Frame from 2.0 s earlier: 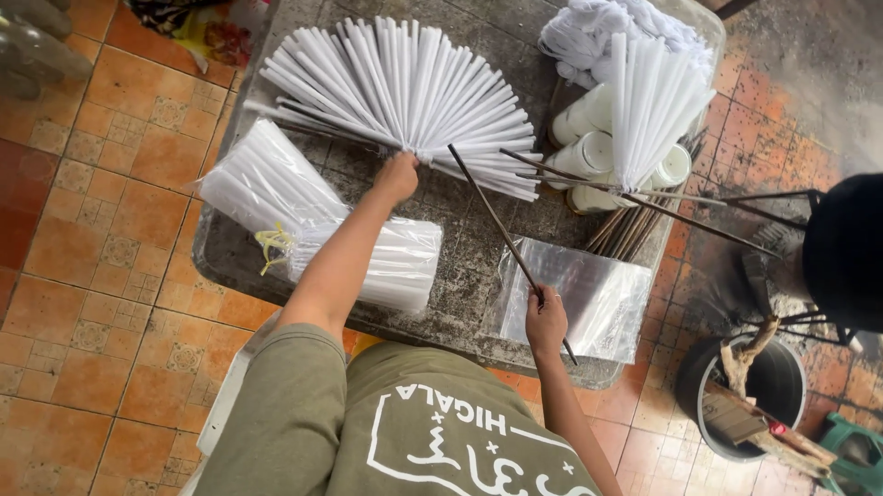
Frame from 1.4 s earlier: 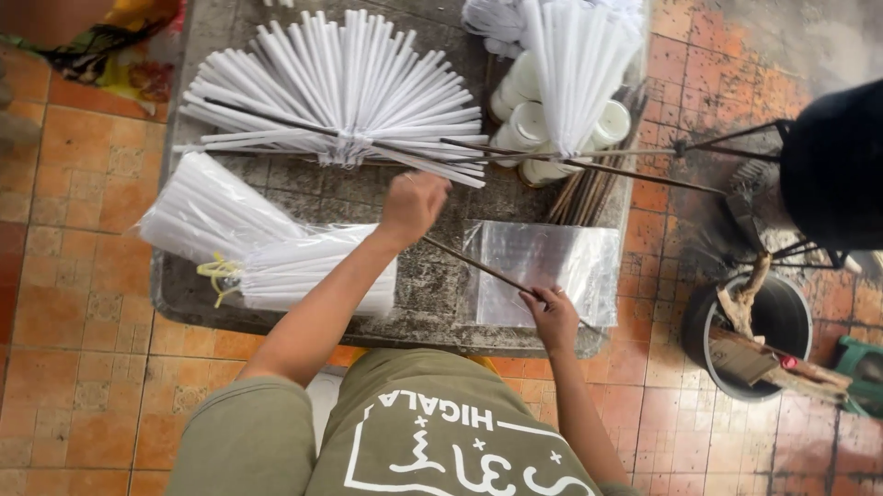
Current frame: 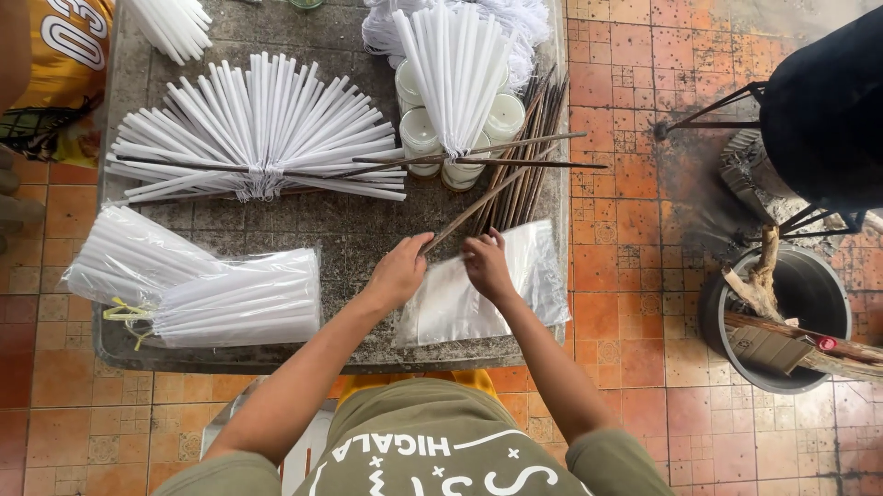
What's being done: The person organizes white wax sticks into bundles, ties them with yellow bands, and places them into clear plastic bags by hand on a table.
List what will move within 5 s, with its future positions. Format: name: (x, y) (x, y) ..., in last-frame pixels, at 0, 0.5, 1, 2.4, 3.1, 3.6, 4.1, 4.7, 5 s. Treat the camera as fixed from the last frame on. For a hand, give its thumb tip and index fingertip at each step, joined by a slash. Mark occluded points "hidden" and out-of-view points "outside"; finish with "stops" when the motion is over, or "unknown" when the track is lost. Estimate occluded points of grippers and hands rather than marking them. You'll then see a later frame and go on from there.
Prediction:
thin brown wooden rod: (469, 212) (502, 195) hidden hidden hidden hidden hidden hidden hidden
stack of clear plastic bags: (483, 287) (512, 311) (481, 273) (502, 279) stops
single clear plastic bag: hidden hidden hidden (478, 287) (474, 292) (474, 291) (454, 310) (355, 309) (344, 318)
left hand: (422, 259)/(432, 239) (480, 255)/(488, 240) (381, 278)/(390, 272) (433, 309)/(438, 303) (422, 300)/(415, 294) (408, 306)/(398, 288) (366, 278)/(372, 269) (345, 290)/(351, 297) (336, 270)/(318, 299)
right hand: (467, 260)/(462, 254) (517, 260)/(525, 272) (452, 250)/(452, 230) (431, 310)/(433, 322) (442, 319)/(446, 320) (433, 318)/(440, 321) (362, 355)/(399, 284) (361, 265)/(361, 273) (368, 266)/(370, 305)

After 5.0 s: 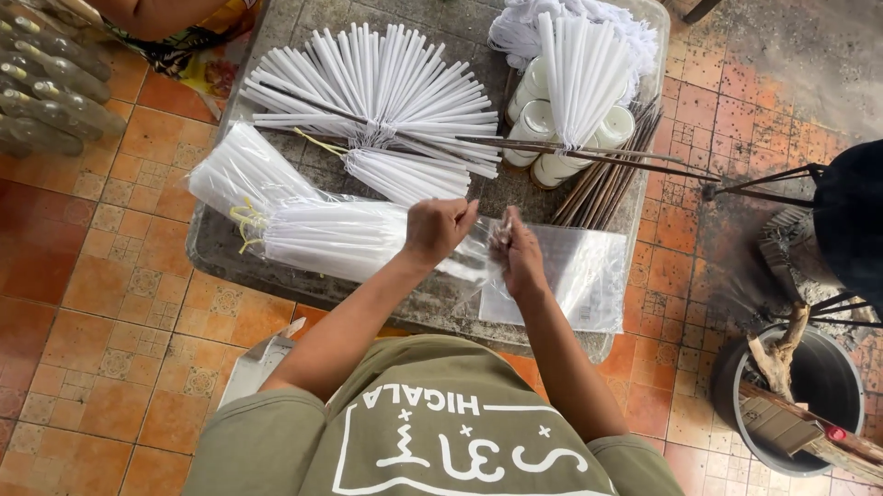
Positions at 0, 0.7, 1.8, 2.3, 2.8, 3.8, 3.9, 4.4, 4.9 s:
single clear plastic bag: (476, 251) (476, 222) (479, 219) (478, 252) (480, 242) (474, 250) (480, 245) (530, 169) (528, 166)
white wax stick bundle with yellow band: (410, 176) (410, 176) (410, 176) (410, 176) (410, 176) (419, 183) (416, 183) (497, 242) (488, 249)
left hand: (477, 207)/(454, 230) (479, 235)/(474, 235) (425, 211)/(426, 206) (434, 220)/(437, 216) (397, 187)/(396, 180) (369, 152)/(374, 154) (380, 143)/(385, 142) (502, 200)/(523, 173) (486, 240)/(495, 230)
right hand: (514, 208)/(506, 242) (461, 227)/(485, 219) (534, 241)/(517, 239) (466, 220)/(471, 222) (516, 254)/(499, 232) (460, 239)/(486, 223) (466, 225)/(497, 213) (498, 203)/(525, 185) (482, 218)/(543, 145)

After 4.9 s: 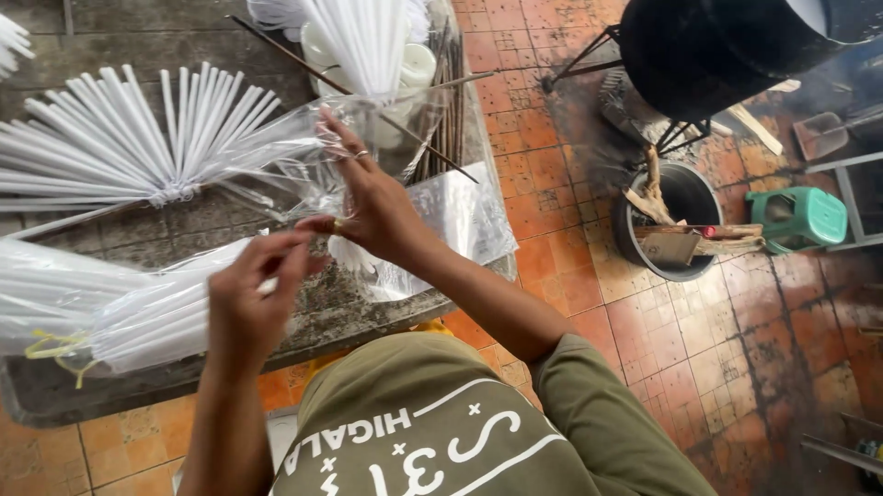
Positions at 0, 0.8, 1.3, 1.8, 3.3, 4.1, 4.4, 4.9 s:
single clear plastic bag: (310, 158) (380, 242) (426, 270) (393, 249) (364, 243) (377, 231) (379, 225) (380, 185)
white wax stick bundle with yellow band: (331, 255) (298, 271) (282, 261) (276, 311) (378, 241) (368, 198) (375, 202) (377, 185)
left hand: (305, 256)/(311, 240) (238, 269)/(293, 220) (233, 262)/(292, 221) (228, 300)/(290, 281) (348, 245)/(320, 235) (328, 221)/(335, 217) (332, 247)/(328, 236) (307, 240)/(315, 206)
right hand: (295, 233)/(313, 131) (383, 392)/(366, 293) (426, 310)/(423, 296) (373, 282)/(344, 241) (376, 226)/(363, 201) (383, 199)/(381, 195) (384, 203)/(376, 194) (410, 176)/(384, 136)

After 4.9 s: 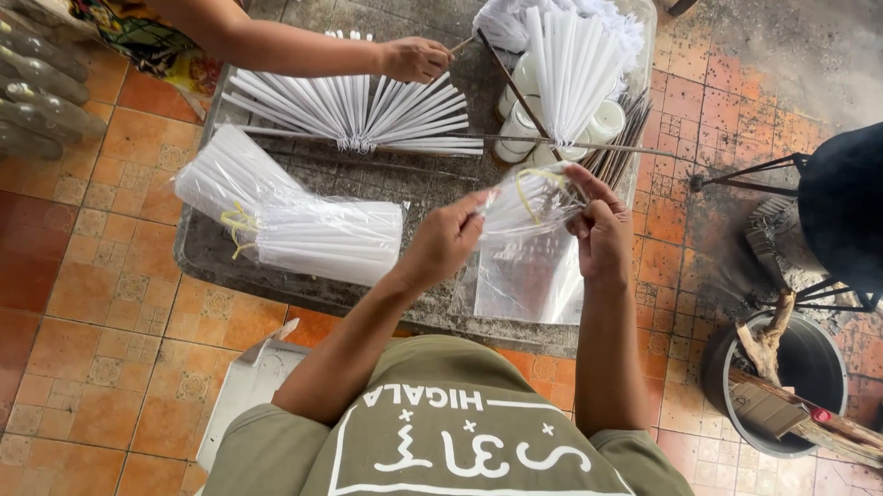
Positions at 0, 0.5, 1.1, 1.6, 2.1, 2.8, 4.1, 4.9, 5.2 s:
stack of clear plastic bags: (538, 276) (538, 276) (538, 276) (538, 276) (538, 276) (538, 276) (569, 268) (554, 278) (554, 278)
single clear plastic bag: (527, 207) (500, 255) (476, 254) stops
white wax stick bundle with yellow band: (527, 205) (496, 256) (475, 255) stops
thin dark wooden rod: (390, 168) (390, 168) (390, 168) (385, 173) (494, 212) (624, 291) hidden hidden hidden
left hand: (478, 225)/(497, 201) (436, 273)/(439, 253) (406, 200)/(410, 193) (386, 175)/(386, 169) (495, 223)/(495, 221) (544, 314)/(546, 314) (603, 304)/(624, 273) (527, 291)/(533, 281) (419, 246)/(423, 232)
right hand: (581, 212)/(577, 169) (511, 241)/(480, 212) (444, 267)/(408, 250) (454, 235)/(439, 217) (536, 266)/(533, 264) (610, 324)/(596, 324) (578, 265)/(577, 265) (660, 251)/(668, 246) (547, 228)/(561, 223)

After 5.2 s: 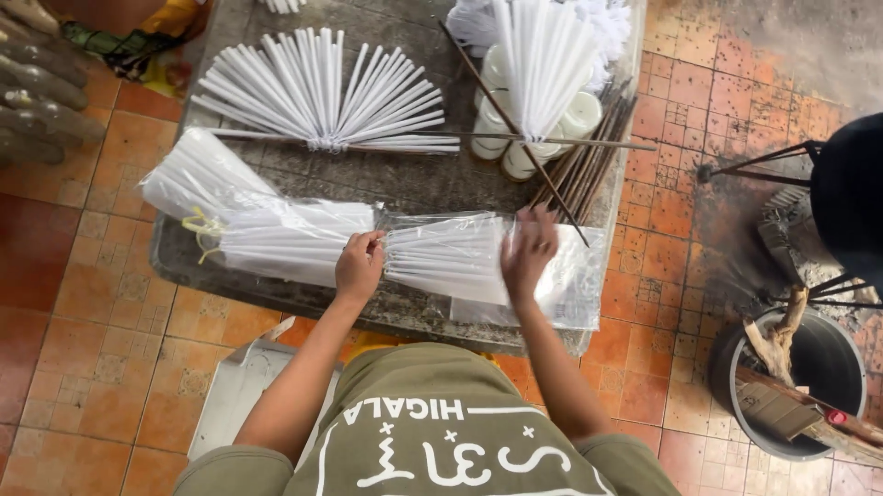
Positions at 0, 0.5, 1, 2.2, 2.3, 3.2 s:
single clear plastic bag: (444, 255) (445, 260) (444, 240) (485, 237) (490, 238) (480, 259)
white wax stick bundle with yellow band: (444, 256) (445, 261) (440, 238) (486, 237) (490, 238) (478, 259)
left hand: (378, 249)/(382, 235) (371, 241)/(371, 228) (453, 250)/(449, 255) (433, 280)/(430, 282) (439, 287)/(431, 293) (430, 297)/(421, 299)
right hand: (508, 230)/(521, 225) (557, 177)/(555, 166) (477, 245)/(481, 241) (527, 246)/(502, 199) (536, 247)/(511, 198) (448, 236)/(429, 218)

